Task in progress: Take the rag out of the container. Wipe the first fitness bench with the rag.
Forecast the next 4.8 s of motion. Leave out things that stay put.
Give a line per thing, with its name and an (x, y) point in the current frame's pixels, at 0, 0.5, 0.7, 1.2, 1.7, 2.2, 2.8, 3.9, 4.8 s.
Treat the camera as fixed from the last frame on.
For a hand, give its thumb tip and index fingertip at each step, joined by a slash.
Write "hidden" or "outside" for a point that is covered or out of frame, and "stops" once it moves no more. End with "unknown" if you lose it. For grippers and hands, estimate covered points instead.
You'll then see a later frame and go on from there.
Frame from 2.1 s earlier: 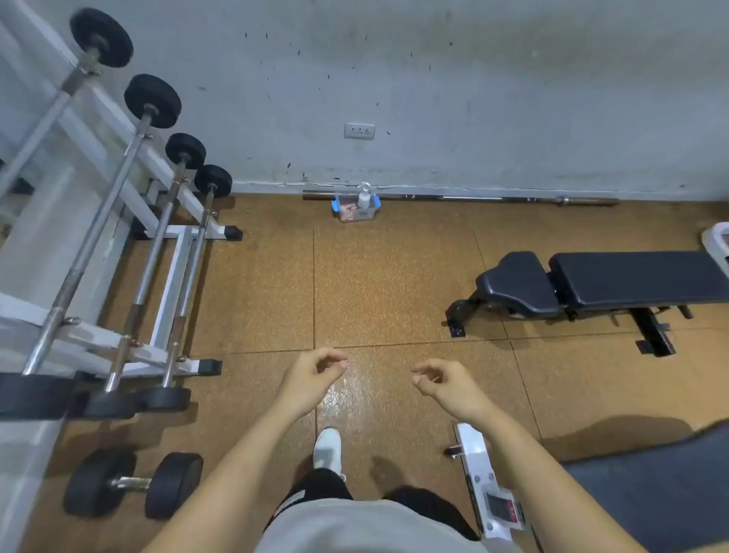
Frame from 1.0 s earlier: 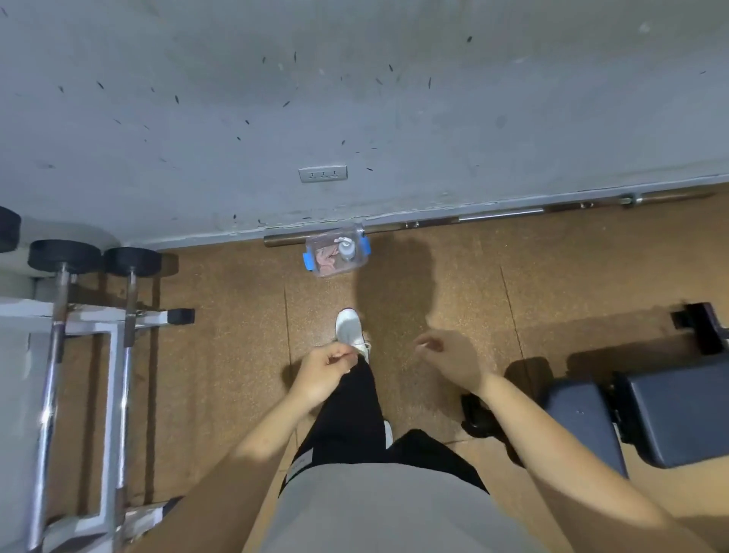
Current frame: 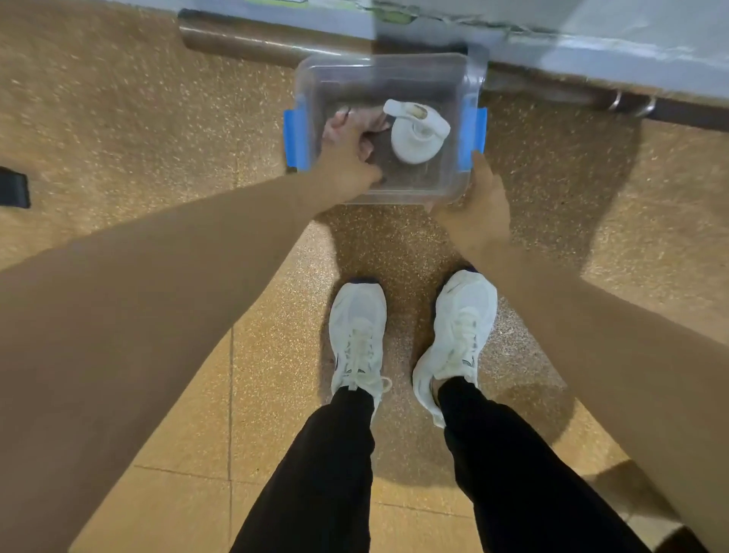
pink and white striped rag: (355, 125) (355, 144) (346, 166) (446, 364) hidden hidden hidden outside outside
left hand: (382, 183)/(378, 136) (348, 168)/(339, 144) (338, 204)/(333, 165) unknown
right hand: (425, 203)/(469, 154) (431, 201)/(469, 155) (427, 225)/(444, 191) (519, 517)/(598, 531) unknown

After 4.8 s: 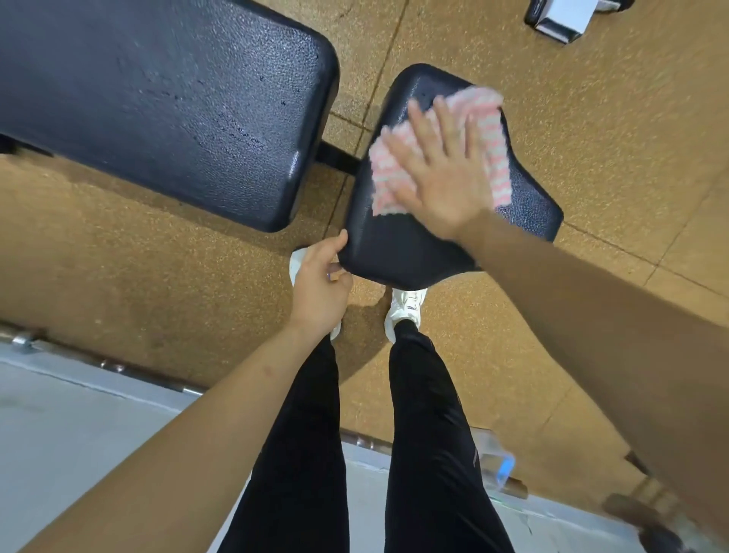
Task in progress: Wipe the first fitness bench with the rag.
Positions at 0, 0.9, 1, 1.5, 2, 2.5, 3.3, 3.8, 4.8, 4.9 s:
pink and white striped rag: (440, 154) (451, 229) (472, 234) (487, 151) (409, 108) (393, 163) (420, 262) (414, 271) (495, 257) (510, 254)
left hand: (343, 278)/(344, 234) (349, 271)/(340, 235) (360, 262)/(341, 232) (364, 258)/(342, 234) (365, 258)/(342, 236) (287, 242)/(269, 212) (282, 266)/(266, 205) (280, 270)/(268, 207) (377, 262)/(279, 214) (376, 262)/(279, 212)
right hand: (393, 178)/(391, 128) (411, 279)/(413, 235) (428, 277)/(437, 232) (479, 148)/(512, 112) (391, 111)/(394, 72) (346, 238)/(355, 217) (374, 295)/(410, 249) (403, 266)/(389, 268) (510, 243)/(503, 255) (521, 240)/(532, 252)

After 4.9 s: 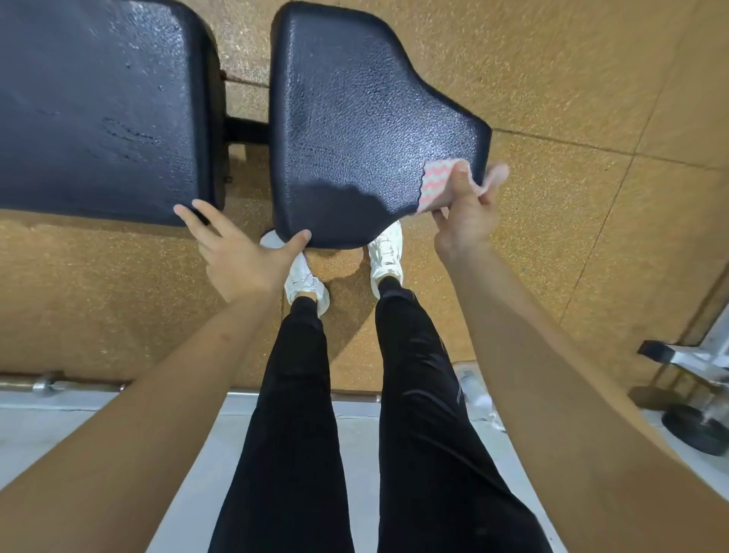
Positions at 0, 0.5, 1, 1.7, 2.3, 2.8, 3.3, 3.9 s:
pink and white striped rag: (449, 185) (406, 124) (349, 68) (208, 139) (141, 179) (133, 199) (97, 154) (104, 49)
left hand: (311, 229)/(199, 205) (309, 229)/(198, 201) (299, 231)/(195, 202) (136, 216)/(129, 183) (122, 197)/(108, 171) (107, 229)/(91, 218) (36, 185)/(14, 154) (51, 221)/(22, 171)
right hand: (451, 167)/(473, 177) (385, 111)/(414, 53) (295, 161)/(303, 50) (195, 107)/(198, 123) (161, 161)/(150, 127) (177, 169)/(161, 154) (125, 150)/(112, 111) (87, 77)/(83, 2)

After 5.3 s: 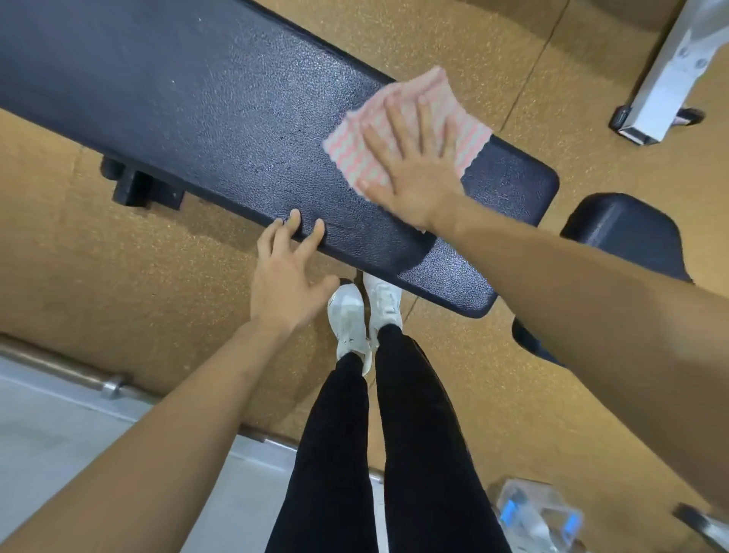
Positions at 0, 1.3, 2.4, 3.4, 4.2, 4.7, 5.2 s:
pink and white striped rag: (404, 139) (298, 127) (200, 109) outside (80, 42) outside outside
left hand: (332, 273)/(319, 222) (195, 185)/(182, 165) (112, 162)/(95, 131) (36, 111)/outside outside (5, 104)/outside outside
right hand: (364, 180)/(368, 124) (260, 195)/(248, 141) (176, 177)/(163, 123) (84, 8)/outside (70, 95)/(40, 46) outside (35, 130)/outside

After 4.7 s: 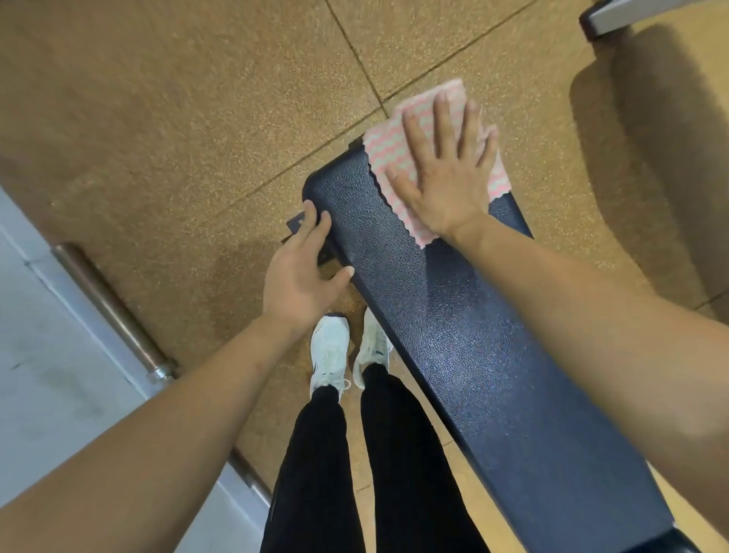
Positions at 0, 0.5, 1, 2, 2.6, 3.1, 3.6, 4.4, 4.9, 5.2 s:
pink and white striped rag: (433, 157) (367, 218) (380, 178) (443, 138) (474, 172) (517, 259) (552, 330) (600, 417) (629, 479) (641, 517)
left hand: (351, 269)/(324, 210) (299, 267)/(306, 250) (365, 205)/(341, 156) (437, 140)/(431, 95) (501, 202)/(504, 173) (540, 292)/(544, 259) (577, 360)/(580, 327) (623, 448)/(624, 411) (644, 509)/(661, 479) (641, 548)/(657, 530)
right hand: (393, 167)/(413, 113) (351, 288)/(321, 229) (368, 171)/(362, 133) (457, 144)/(467, 128) (519, 311)/(564, 299) (546, 334)/(578, 314) (595, 418)/(615, 402) (644, 508)/(663, 506) outside/(609, 548) outside

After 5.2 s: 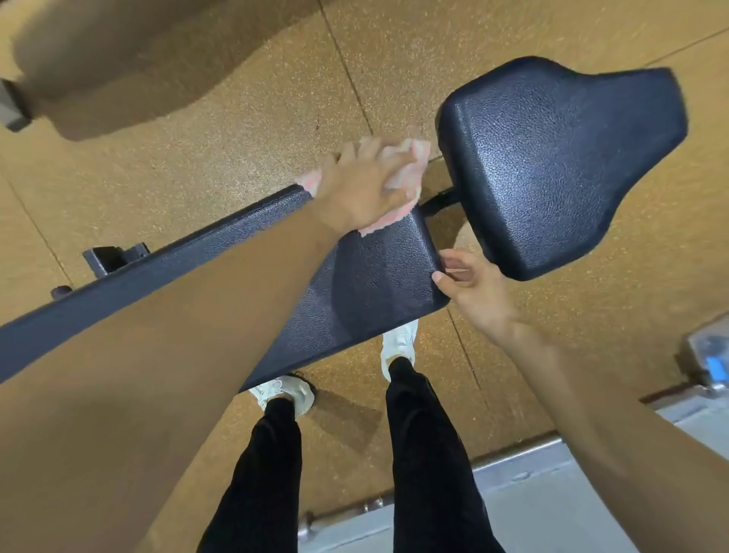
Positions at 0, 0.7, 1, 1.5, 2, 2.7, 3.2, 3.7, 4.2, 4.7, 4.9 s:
pink and white striped rag: (379, 182) (356, 193) (381, 206) (415, 277) (424, 294) (419, 296) (381, 321) (360, 329) (284, 363) (197, 394) (157, 409)
left hand: (411, 192)/(412, 156) (330, 271)/(299, 227) (331, 272)/(304, 228) (331, 273)/(304, 228) (329, 276)/(306, 232) (409, 319)/(415, 322) (347, 345)/(354, 347) (327, 343)/(357, 333) (281, 361)/(279, 370) (171, 403)/(190, 397) (131, 418)/(149, 415)
right hand: (434, 276)/(438, 253) (358, 189)/(368, 139) (383, 219)/(408, 168) (414, 293)/(436, 256) (440, 294)/(443, 293) (418, 297)/(426, 305) (410, 317)/(430, 316) (396, 323)/(412, 324) (337, 357)/(326, 327) (307, 373)/(287, 338) (293, 379)/(291, 345)

